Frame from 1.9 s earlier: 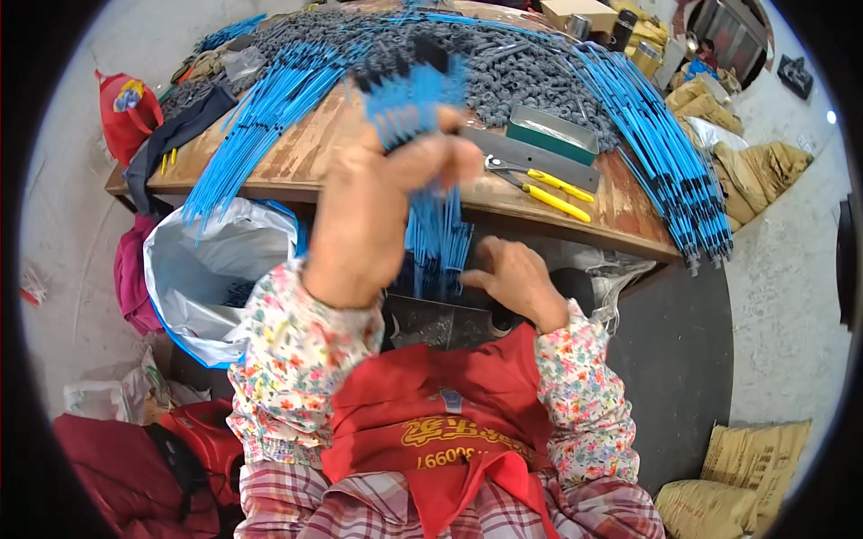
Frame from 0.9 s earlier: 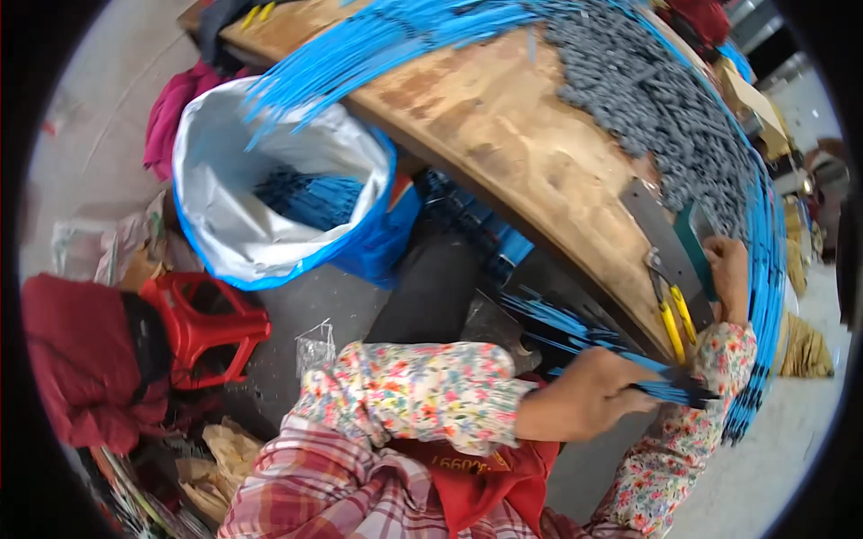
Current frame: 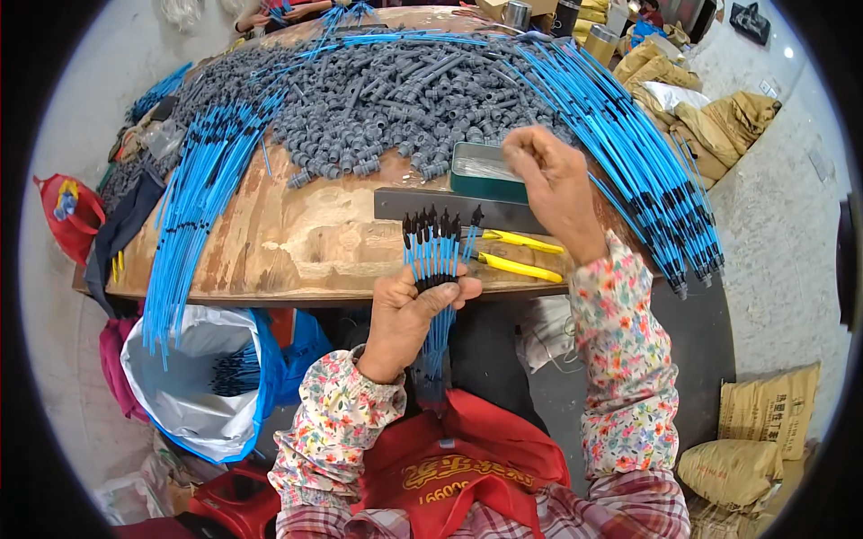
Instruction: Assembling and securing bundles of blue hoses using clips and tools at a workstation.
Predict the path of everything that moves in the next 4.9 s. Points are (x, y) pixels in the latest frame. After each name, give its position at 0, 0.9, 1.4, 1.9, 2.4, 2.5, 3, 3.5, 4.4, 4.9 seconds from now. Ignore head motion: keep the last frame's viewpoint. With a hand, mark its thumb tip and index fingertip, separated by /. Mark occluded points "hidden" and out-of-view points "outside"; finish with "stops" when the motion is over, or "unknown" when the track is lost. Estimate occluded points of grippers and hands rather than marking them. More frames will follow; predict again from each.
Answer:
thin metal wire: (496, 146) (478, 229) (471, 229) (462, 229) hidden hidden hidden hidden hidden hidden
right hand: (511, 157)/(508, 148) (504, 253)/(494, 224) (484, 285)/(487, 224) (501, 235)/(482, 217) (483, 235)/(467, 215) (479, 239)/(458, 222) (484, 242)/(456, 228) (478, 240)/(455, 229) (476, 255)/(446, 233) (465, 264)/(445, 236)

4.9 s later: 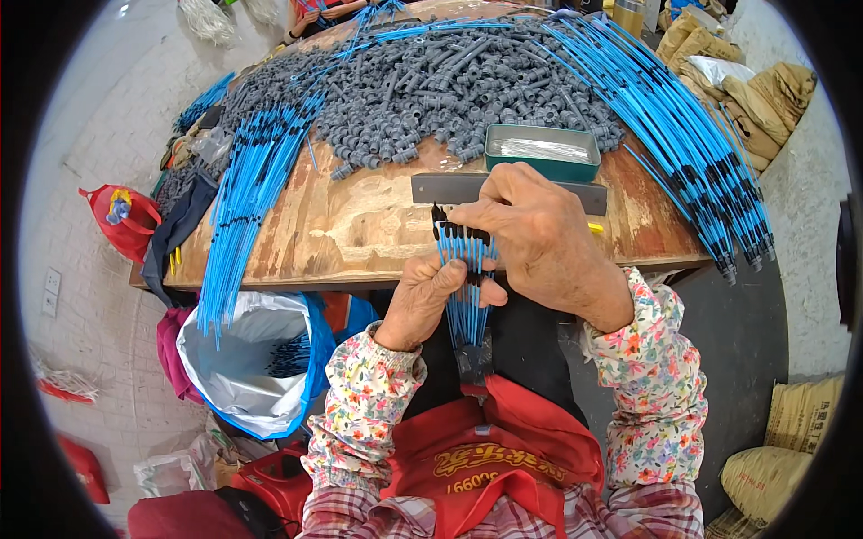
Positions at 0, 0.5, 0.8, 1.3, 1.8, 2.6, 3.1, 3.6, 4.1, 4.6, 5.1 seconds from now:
left hand: (459, 260)/(490, 261) (458, 264)/(488, 270) (477, 284)/(485, 275) (471, 285)/(482, 270) (467, 285)/(478, 268) unknown
right hand: (488, 242)/(464, 214) (482, 240)/(460, 215) (458, 237)/(432, 180) (535, 139)/(536, 136) (542, 141)/(541, 142) (520, 216)/(503, 207) (518, 220)/(497, 203) (516, 226)/(483, 208) (520, 227)/(486, 211) (516, 223)/(485, 208) (512, 222)/(489, 209)

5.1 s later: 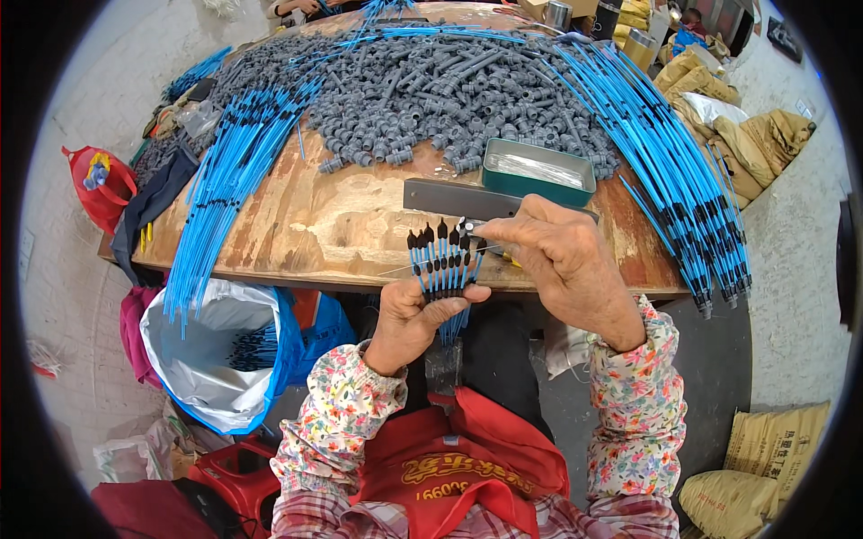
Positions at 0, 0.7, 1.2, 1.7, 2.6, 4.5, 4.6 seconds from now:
thin metal wire: (479, 243) (476, 237) (475, 241) (455, 234) (457, 236) (443, 235) (442, 235)
right hand: (510, 242)/(490, 226) (497, 237)/(480, 219) (488, 231)/(472, 217) (467, 234)/(453, 212) (472, 236)/(455, 219) (458, 231)/(442, 214) (457, 229)/(440, 213)

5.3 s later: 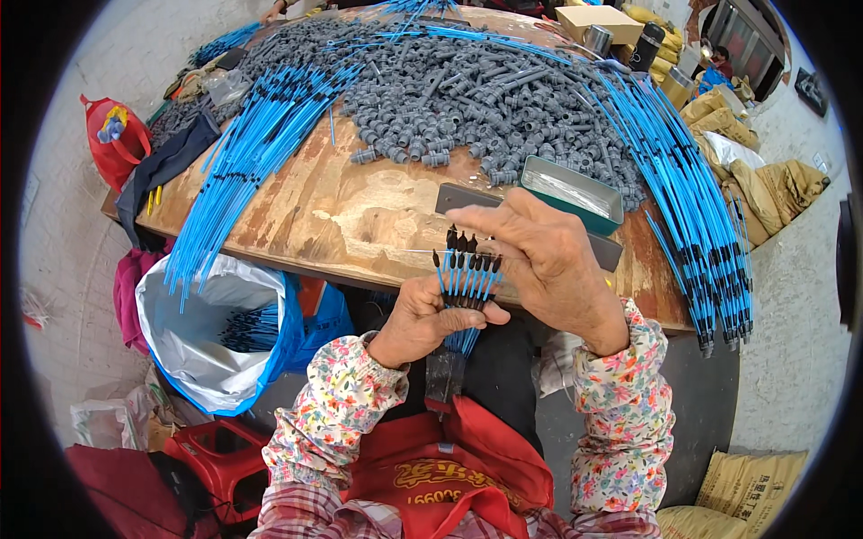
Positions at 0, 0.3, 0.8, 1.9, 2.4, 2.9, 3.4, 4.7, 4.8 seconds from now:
thin metal wire: (485, 244) (482, 245) (483, 247) (474, 242) (473, 245) (468, 241) hidden (491, 221) (496, 214)
right hand: (500, 243)/(472, 218) (497, 247)/(465, 220) (506, 242)/(481, 222) (489, 245)/(487, 233) (491, 246)/(489, 235) (489, 242)/(484, 229) (482, 282)/(451, 209) (454, 265)/(455, 246) (461, 257)/(460, 242)

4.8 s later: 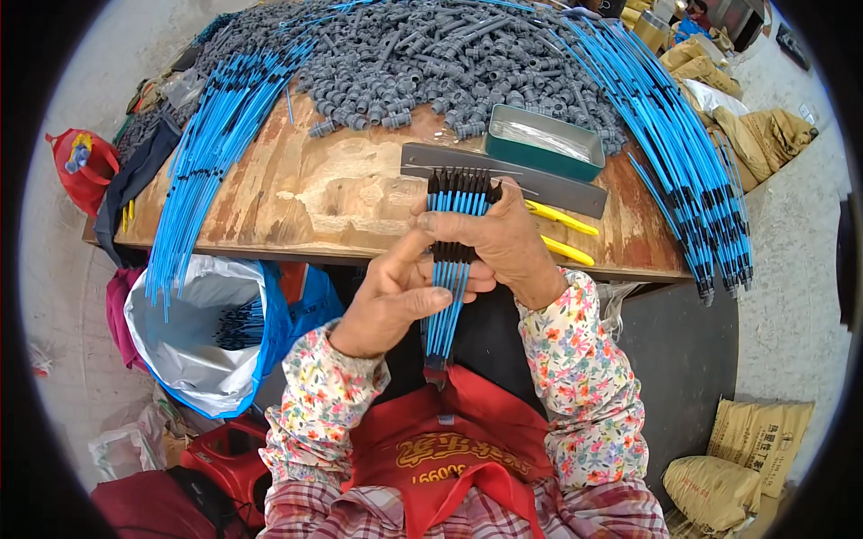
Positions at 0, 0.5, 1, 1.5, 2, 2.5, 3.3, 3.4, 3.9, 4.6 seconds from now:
bundle of blue rods with black tips: (452, 260) (461, 259) (461, 271) (481, 283) (513, 276) (500, 274) (429, 454) (428, 453) (427, 460) (427, 460)
thin metal wire: (461, 170) (485, 155) (481, 174) hidden hidden hidden (428, 517) (426, 514) (429, 515) (434, 511)
left hand: (452, 289)/(462, 240) (469, 310)/(469, 313) (444, 304)/(437, 302) (417, 248)/(487, 271) (463, 340)/(494, 334) (415, 260)/(513, 265) (437, 439)/(466, 416) (436, 438)/(465, 414) (433, 441)/(461, 411) (442, 448)/(468, 424)
right hand: (428, 221)/(426, 205) (449, 204)/(449, 187) (450, 211)/(458, 200) (449, 230)/(444, 204) (563, 152)/(544, 143) (574, 118)/(545, 112) (423, 498)/(399, 490) (436, 489)/(408, 474) (475, 398)/(482, 367) (406, 394)/(392, 390)

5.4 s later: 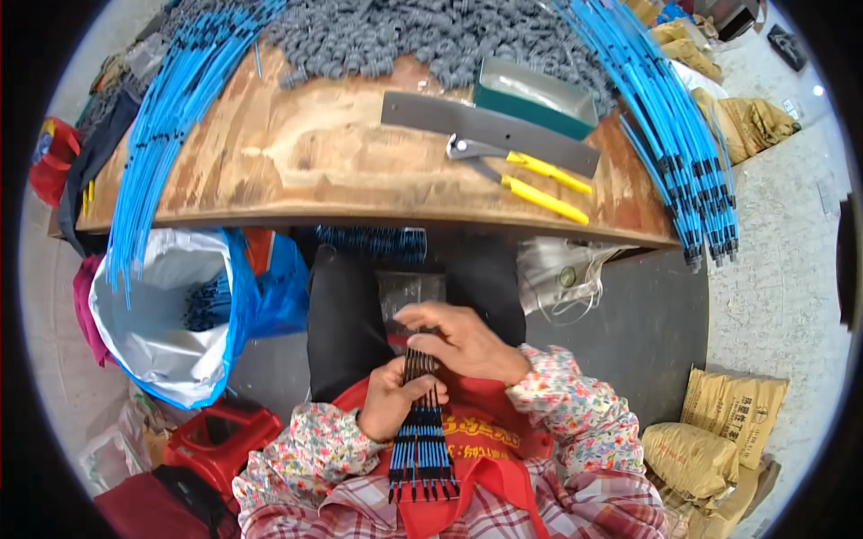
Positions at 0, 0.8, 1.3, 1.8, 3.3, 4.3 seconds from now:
thin metal wire: hidden (518, 82) (493, 160) (433, 339) (409, 342) (396, 348)
left hand: (429, 377)/(435, 370) (428, 374)/(433, 363) (424, 375)/(429, 364) (426, 375)/(431, 364) (415, 373)/(425, 358) (395, 363)/(425, 359)
right hand: (416, 331)/(405, 316) (539, 86)/(537, 86) (512, 184)/(512, 178) (460, 345)/(449, 338) (435, 342)/(413, 336) (422, 343)/(402, 341)

